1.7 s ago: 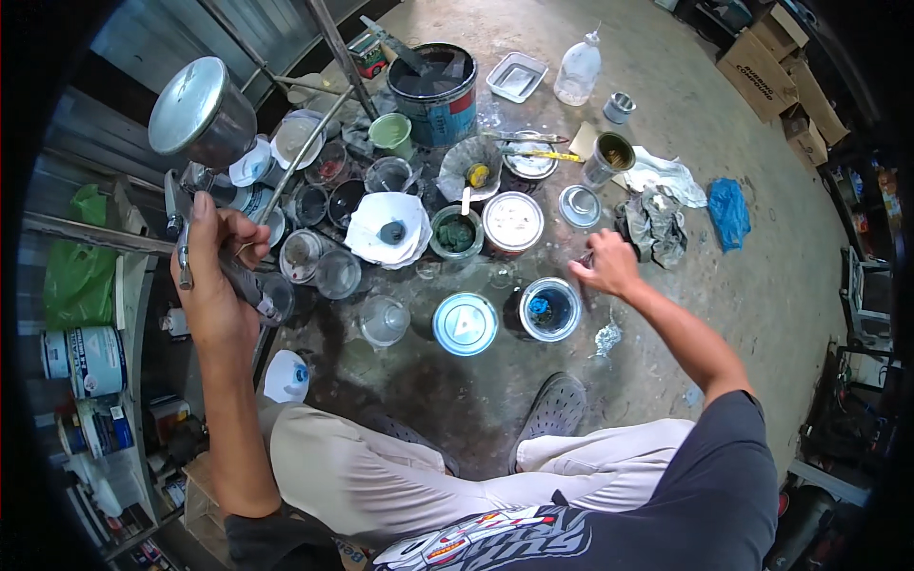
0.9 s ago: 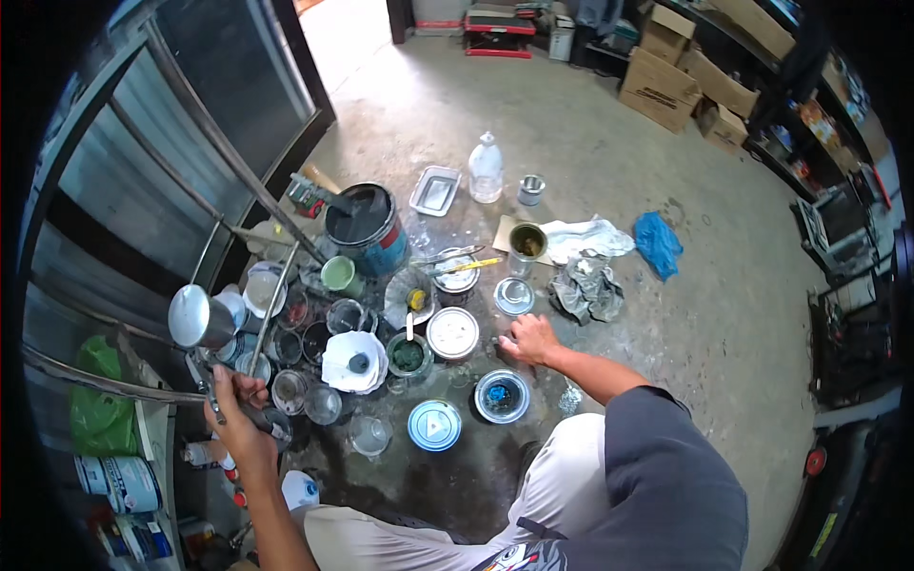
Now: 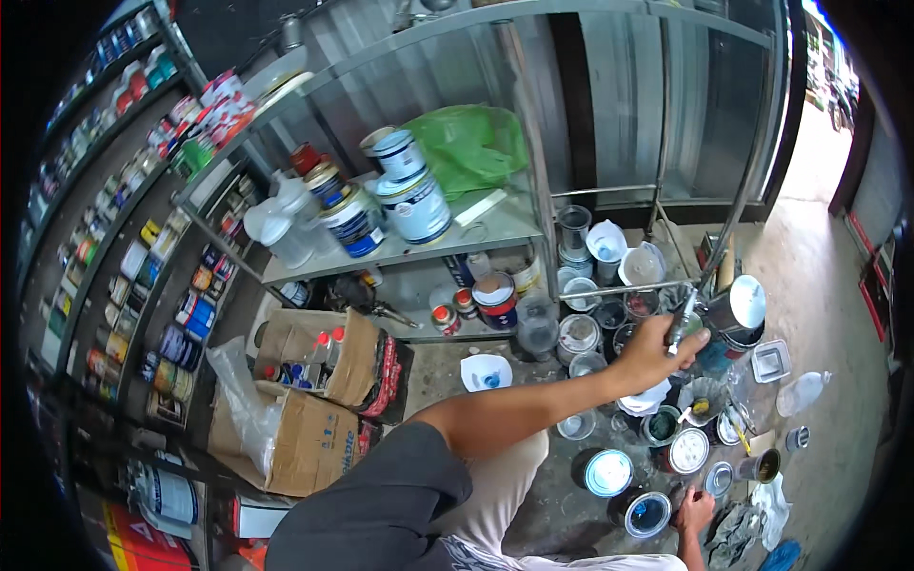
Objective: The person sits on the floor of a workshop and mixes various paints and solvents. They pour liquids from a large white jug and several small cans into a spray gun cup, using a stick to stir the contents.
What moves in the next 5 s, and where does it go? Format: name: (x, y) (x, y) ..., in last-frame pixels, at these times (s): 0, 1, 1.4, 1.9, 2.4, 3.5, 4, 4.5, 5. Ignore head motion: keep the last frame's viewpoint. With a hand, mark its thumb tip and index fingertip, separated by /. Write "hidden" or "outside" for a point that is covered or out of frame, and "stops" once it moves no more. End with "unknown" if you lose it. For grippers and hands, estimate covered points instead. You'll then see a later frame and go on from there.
metal spray gun: (700, 314) (620, 265) (604, 246) (629, 261) (638, 268) (638, 273) (650, 275) (642, 276) (616, 267)
round metal spray gun lid: (747, 301) (665, 230) (634, 197) (671, 218) (675, 230) (674, 233) (682, 243) (685, 245) (655, 240)
small red can with white lid: hidden (691, 520) (691, 520) (691, 520) (691, 520) (688, 486) stops
open red can of blue paint: (646, 514) (646, 514) (646, 514) (644, 512) (663, 511) (641, 504) (644, 502) (698, 524) (698, 524)
paint can with light blue lid: (607, 473) (607, 473) (607, 473) (607, 473) (607, 473) (607, 473) (607, 473) (607, 473) (626, 450)
left hand: (704, 336)/(690, 352) (623, 279)/(621, 306) (599, 256)/(601, 276) (627, 274)/(627, 291) (636, 283)/(634, 304) (634, 284)/(629, 306) (645, 289)/(637, 311) (643, 291)/(635, 315) (615, 285)/(611, 313)
right hand: (695, 491)/(698, 496) (671, 560)/(663, 570) (650, 549)/(643, 549) (622, 530)/(675, 519) (656, 526)/(702, 518) (678, 502)/(686, 495) (618, 511)/(667, 509) (652, 526)/(682, 538) (606, 484)/(629, 481)

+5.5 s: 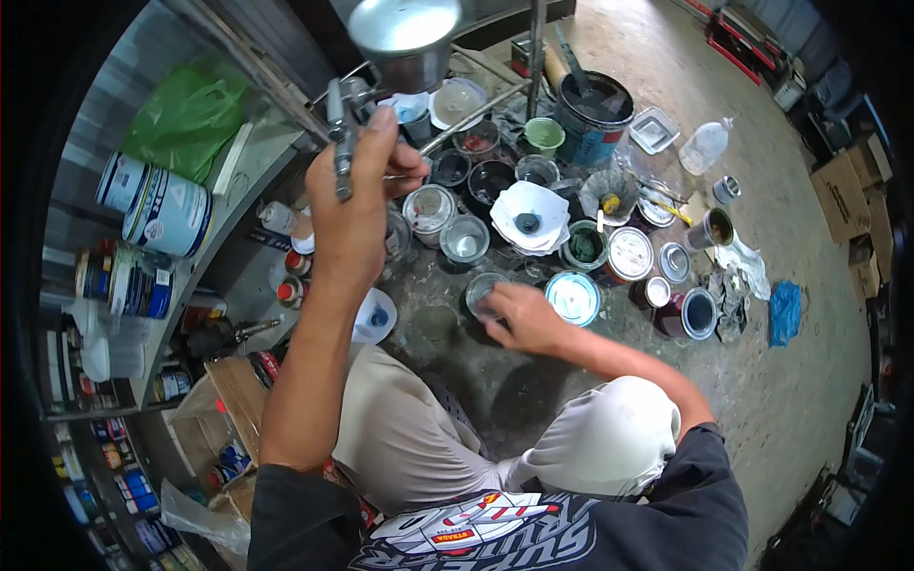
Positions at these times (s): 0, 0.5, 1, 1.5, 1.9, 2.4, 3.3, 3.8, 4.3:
metal spray gun: (364, 97) (331, 103) (316, 106) (303, 106) (314, 96) (298, 109) (299, 119) (290, 114) (310, 97)
round metal spray gun lid: (404, 19) hidden hidden hidden hidden hidden hidden hidden (332, 19)
clear plastic cup: (487, 297) (488, 296) (480, 300) (472, 301) (472, 301) (472, 301) (472, 301) (461, 241) (453, 253)
clear plastic cup: (464, 238) (461, 239) (465, 237) (465, 241) (471, 221) (468, 205) (470, 281) (460, 237) (453, 250)
left hand: (382, 112)/(405, 148) (360, 103)/(391, 125) (341, 97)/(376, 123) (330, 101)/(366, 127) (339, 92)/(372, 119) (313, 96)/(356, 121) (310, 92)/(350, 128) (313, 111)/(350, 135) (327, 106)/(360, 135)
right hand: (489, 319)/(491, 302) (482, 278)/(468, 223) (493, 317)/(468, 268) (479, 266)/(467, 212) (477, 244)/(466, 193) (488, 215)/(475, 168) (491, 305)/(467, 249) (478, 266)/(462, 218) (460, 283)/(449, 227)

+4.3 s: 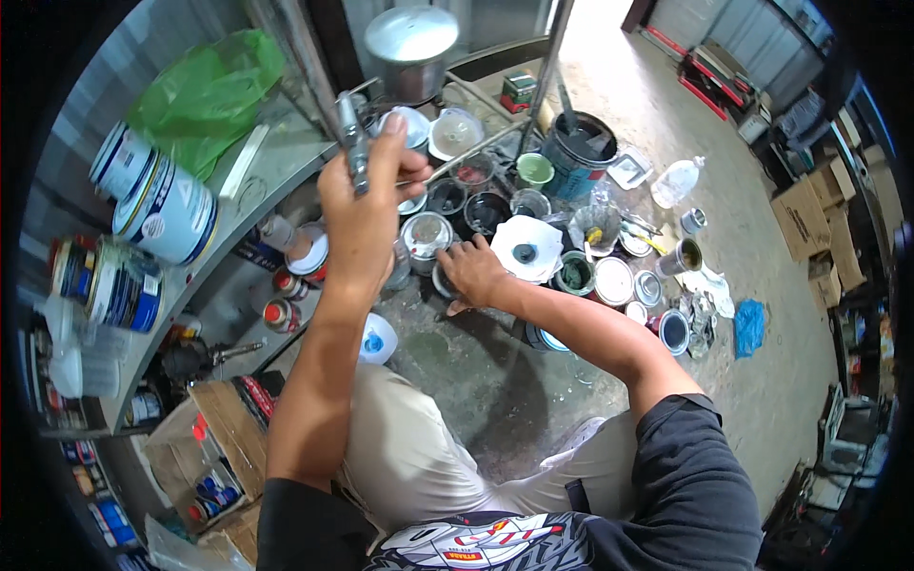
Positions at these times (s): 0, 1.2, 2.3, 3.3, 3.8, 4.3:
metal spray gun: (371, 107) (534, 130) (523, 145) (481, 127) (459, 113) (499, 156)
round metal spray gun lid: (411, 33) (556, 85) (542, 97) (521, 78) (508, 56) (561, 118)
plastic cup of olive green paint: (681, 258) (681, 258) (697, 237) (491, 314) stops
left hand: (393, 120)/(412, 156) (533, 141)/(514, 199) (523, 152)/(506, 195) (489, 144)/(475, 192) (474, 128)/(463, 186) (510, 173)/(507, 186)
right hand: (455, 310)/(445, 254) (740, 207)/(734, 185) (690, 248)/(709, 225) (492, 348)/(496, 286) (568, 180)/(577, 166) (557, 140)/(589, 108)

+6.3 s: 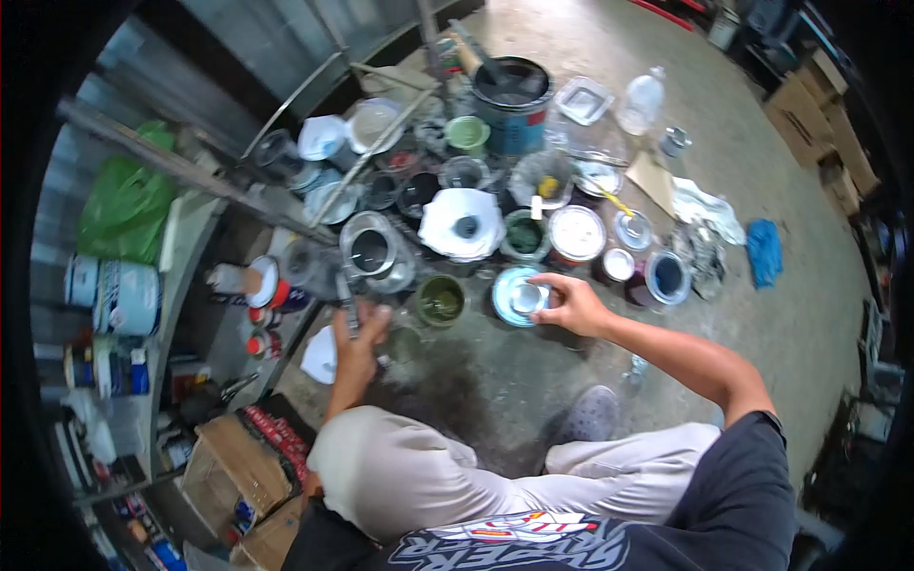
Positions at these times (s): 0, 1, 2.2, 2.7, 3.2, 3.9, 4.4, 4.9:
metal spray gun: (357, 278) (383, 343) (354, 320) (315, 310) (285, 282) (268, 244) (279, 240) (313, 265)
plastic cup of olive green paint: (440, 301) (440, 301) (442, 310) (401, 312) (388, 289) (385, 284) (393, 281) (410, 295)
left hand: (382, 309)/(365, 318) (357, 362)/(393, 367) (330, 333)/(364, 352) (278, 321)/(317, 339) (281, 306)/(276, 337) (250, 280)/(230, 297) (240, 258)/(232, 266) (282, 264)/(269, 301)
right hand: (538, 320)/(534, 283) (395, 394)/(413, 400) (441, 329)/(462, 288) (429, 330)/(425, 268) (415, 313)/(413, 245) (394, 316)/(397, 248) (389, 319)/(398, 248) (403, 329)/(411, 268)

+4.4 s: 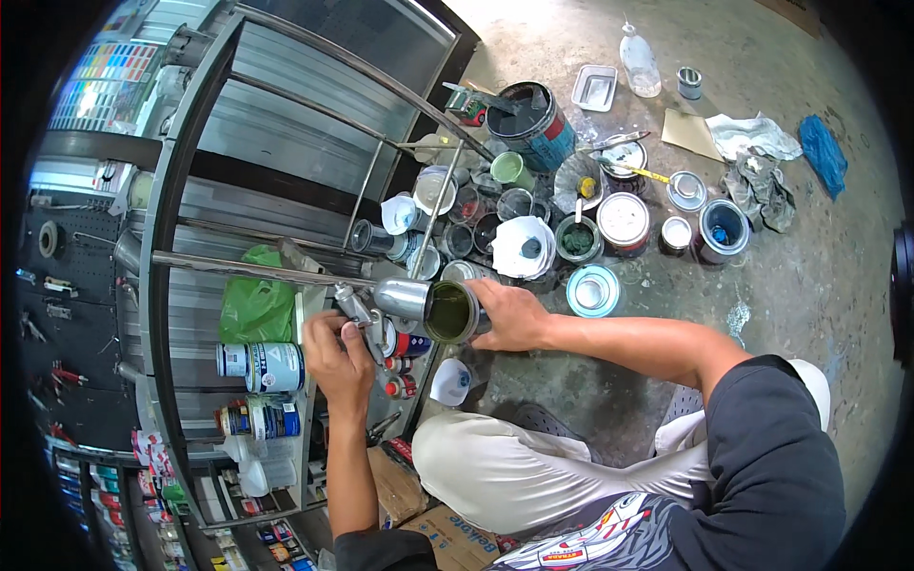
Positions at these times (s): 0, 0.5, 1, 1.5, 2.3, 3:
metal spray gun: (368, 304) (405, 314) (421, 320) stops
plastic cup of olive green paint: (451, 311) (478, 319) (495, 318) stops
left hand: (345, 321)/(343, 327) (380, 319)/(379, 346) (398, 321)/(398, 344) stops
right hand: (476, 340)/(467, 285) (497, 347)/(492, 297) (509, 348)/(508, 302) (509, 350)/(507, 308) (503, 349)/(500, 302) (504, 348)/(499, 301)

